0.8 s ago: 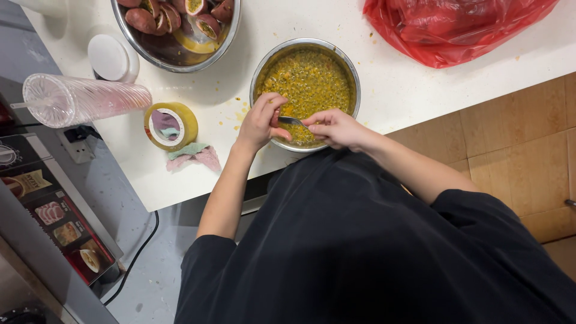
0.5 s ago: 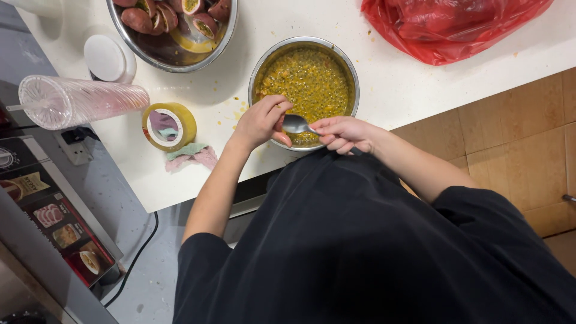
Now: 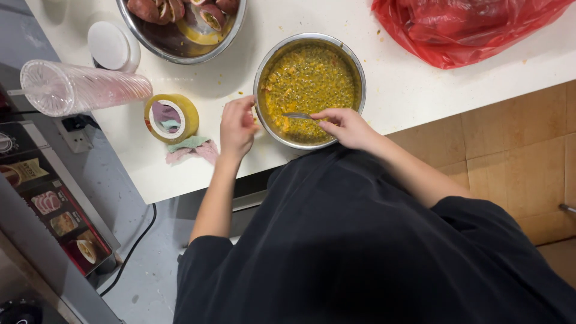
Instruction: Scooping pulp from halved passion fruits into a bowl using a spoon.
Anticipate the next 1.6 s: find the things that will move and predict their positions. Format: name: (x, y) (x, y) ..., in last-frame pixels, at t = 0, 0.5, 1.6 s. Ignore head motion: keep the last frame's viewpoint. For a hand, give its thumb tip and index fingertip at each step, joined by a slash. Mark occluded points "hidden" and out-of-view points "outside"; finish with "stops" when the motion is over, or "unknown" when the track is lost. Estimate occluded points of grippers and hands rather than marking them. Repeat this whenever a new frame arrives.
metal spoon: (305, 116) (316, 87) outside
passion fruit half shell: (248, 120) (315, 110) outside
left hand: (268, 130)/(257, 102) (294, 106)/(307, 88) (210, 9)/(190, 9)
right hand: (321, 125)/(313, 118) (315, 126)/(335, 64) outside

